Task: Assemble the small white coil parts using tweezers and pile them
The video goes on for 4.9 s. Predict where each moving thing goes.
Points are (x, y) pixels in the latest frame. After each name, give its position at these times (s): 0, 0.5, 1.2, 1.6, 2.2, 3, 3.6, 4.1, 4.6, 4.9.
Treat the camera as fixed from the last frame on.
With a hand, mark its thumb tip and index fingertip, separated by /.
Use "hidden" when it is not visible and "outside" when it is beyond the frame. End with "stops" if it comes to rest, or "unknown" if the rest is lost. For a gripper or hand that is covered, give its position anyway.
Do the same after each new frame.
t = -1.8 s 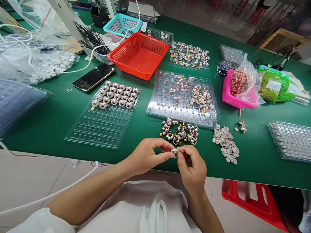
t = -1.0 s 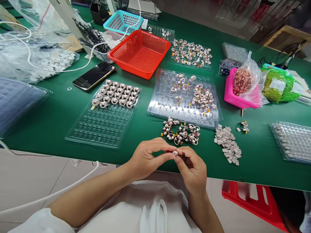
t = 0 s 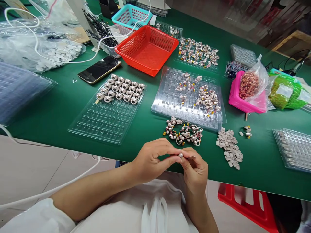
white curved coil part: (181, 155) (178, 156) (173, 165) (173, 166) (177, 163) (175, 156) stops
metal tweezers: (190, 158) (187, 163) hidden hidden (181, 171) (188, 156) (191, 154) (188, 164) (188, 166) (190, 166)
left hand: (181, 159)/(187, 156) (179, 158)/(181, 156) (178, 171)/(172, 163) (175, 173)/(177, 159) (179, 161)/(174, 154) (177, 156)/(178, 152) (179, 155)/(180, 152) (181, 158)/(179, 153) (183, 159)/(179, 156) (184, 159)/(179, 156)
right hand: (180, 158)/(180, 157) (180, 160)/(178, 157) (174, 166)/(171, 167) (175, 166)/(170, 166) (183, 162)/(177, 159) (179, 157)/(178, 159) (179, 157)/(178, 159) (179, 160)/(179, 162) (179, 162)/(177, 161) (180, 160)/(177, 159)

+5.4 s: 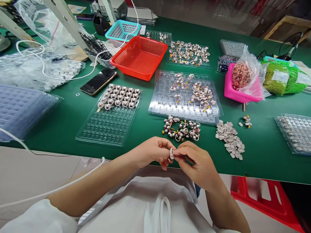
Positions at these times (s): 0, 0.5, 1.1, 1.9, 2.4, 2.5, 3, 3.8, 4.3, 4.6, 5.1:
white curved coil part: (172, 153) (172, 154) (173, 150) (176, 144) (175, 143) (174, 144) (173, 144) (174, 147) (173, 152) (173, 153) (171, 144)
metal tweezers: hidden hidden hidden (181, 139) (182, 138) (181, 139) (181, 143) (173, 161) (171, 167) (197, 166) (209, 158)
left hand: (176, 158)/(175, 153) (175, 156)/(172, 152) (175, 152)/(177, 150) (170, 146)/(175, 146) (169, 145)/(174, 146) (170, 145)/(174, 146) (171, 147)/(174, 145) (175, 147)/(175, 147) (174, 154)/(174, 152) (178, 154)/(178, 152) (175, 146)/(174, 141)
right hand: (178, 157)/(172, 157) (178, 158)/(173, 159) (178, 154)/(176, 154) (174, 145)/(175, 149) (175, 143)/(175, 147) (174, 143)/(174, 147) (175, 147)/(173, 148) (179, 157)/(171, 154) (177, 160)/(169, 156) (185, 159)/(179, 154) (210, 158)/(201, 150)

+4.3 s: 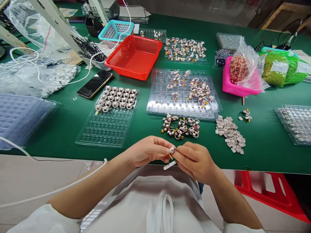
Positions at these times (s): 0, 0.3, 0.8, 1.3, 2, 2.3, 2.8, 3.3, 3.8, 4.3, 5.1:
white curved coil part: (172, 150) (172, 151) (169, 143) (168, 143) (168, 143) (167, 142) (168, 143) (169, 145) stops
metal tweezers: (171, 165) (196, 162) (209, 154) (198, 156) (196, 155) (196, 154) (197, 155) (206, 150) (189, 147) (188, 146) (184, 144)
left hand: (173, 152)/(174, 150) (177, 152)/(177, 150) (174, 144)/(173, 139) (172, 143)/(172, 141) (171, 142)/(171, 140) (172, 142)/(171, 139) (171, 143)/(172, 141) (171, 145)/(172, 145) (176, 145)/(177, 142) (174, 144)/(176, 143) (173, 146)/(177, 139)
right hand: (177, 157)/(168, 154) (185, 156)/(178, 152) (209, 154)/(200, 147) (194, 158)/(193, 151) (192, 155)/(191, 149) (192, 154)/(191, 148) (192, 155)/(190, 152) (201, 148)/(193, 146) (177, 147)/(175, 147) (176, 146)/(174, 147) (172, 146)/(174, 146)

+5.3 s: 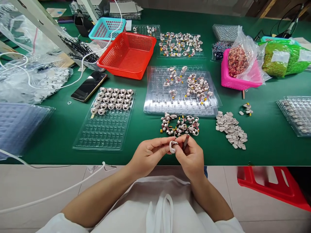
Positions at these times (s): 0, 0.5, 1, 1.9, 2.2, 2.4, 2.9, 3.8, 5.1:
white curved coil part: (173, 147) (173, 151) (172, 151) (172, 146) (172, 145) (172, 147) (173, 151) (172, 155) (176, 154)
metal tweezers: (185, 143) (186, 144) (185, 143) (187, 143) (187, 142) (186, 143) (187, 146) (188, 151) (192, 152)
left hand: (172, 147)/(177, 139) (170, 150)/(178, 145) (171, 150)/(177, 146) (173, 144)/(175, 140) (170, 145)/(174, 140) (170, 147)/(176, 142) (168, 147)/(178, 145) (175, 154)/(174, 151) (177, 157)/(178, 152)
right hand: (173, 145)/(174, 146) (174, 149)/(176, 150) (173, 149)/(177, 150) (175, 148)/(175, 150) (176, 146)/(174, 149) (177, 147)/(175, 151) (177, 149)/(176, 152) (177, 154)/(175, 152) (179, 153)/(180, 155)

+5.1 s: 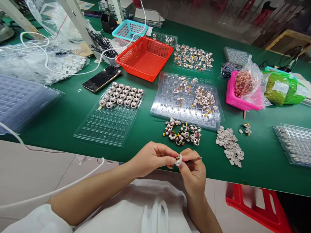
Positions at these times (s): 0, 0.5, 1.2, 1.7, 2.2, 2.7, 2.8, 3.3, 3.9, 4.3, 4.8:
white curved coil part: (178, 160) (175, 160) (169, 148) (171, 148) (172, 149) (173, 149) (173, 149) (173, 150) (172, 152) (173, 152) (174, 148)
metal tweezers: (193, 161) (192, 160) (207, 165) (203, 175) (201, 176) (201, 176) (202, 177) (201, 175) (205, 178) (204, 183) (189, 187)
left hand: (180, 163)/(180, 158) (178, 161)/(176, 158) (174, 148)/(172, 147) (176, 148)/(174, 145) (176, 148)/(175, 145) (177, 148)/(175, 145) (178, 148)/(175, 145) (177, 149)/(174, 146) (176, 151)/(174, 148) (177, 151)/(174, 149) (178, 150)/(175, 147)
right hand: (180, 159)/(182, 161) (179, 160)/(178, 161) (196, 161)/(192, 156) (190, 171)/(194, 165) (188, 170)/(191, 164) (187, 170)/(191, 164) (187, 170)/(192, 164) (188, 169)/(191, 164) (192, 171)/(190, 167) (191, 174)/(184, 171) (186, 177)/(173, 176)

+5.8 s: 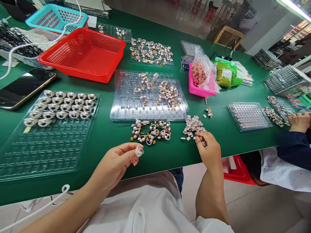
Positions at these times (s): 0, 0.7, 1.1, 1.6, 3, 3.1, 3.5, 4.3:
white curved coil part: (139, 151) (137, 151) (130, 152) (139, 160) (139, 162) (138, 161) (139, 158) (138, 155)
metal tweezers: (201, 138) (184, 141) (178, 143) (163, 159) (159, 160) (160, 159) (162, 153) (160, 155)
small flat white cover piece: hidden hidden hidden (151, 151) (148, 150) (147, 151) (147, 158) (146, 155)
left hand: (143, 149)/(142, 151) (142, 150)/(143, 151) (136, 150)/(137, 153) (141, 156)/(146, 154) (141, 158)/(144, 158) (140, 158)/(143, 158) (142, 154)/(143, 153) (141, 154)/(141, 152)
right hand: (198, 137)/(194, 135) (184, 143)/(182, 141) (179, 146)/(178, 145) (154, 155)/(151, 151) (151, 155)/(147, 150) (151, 155)/(148, 152) (149, 159)/(150, 157) (149, 157)/(149, 155)

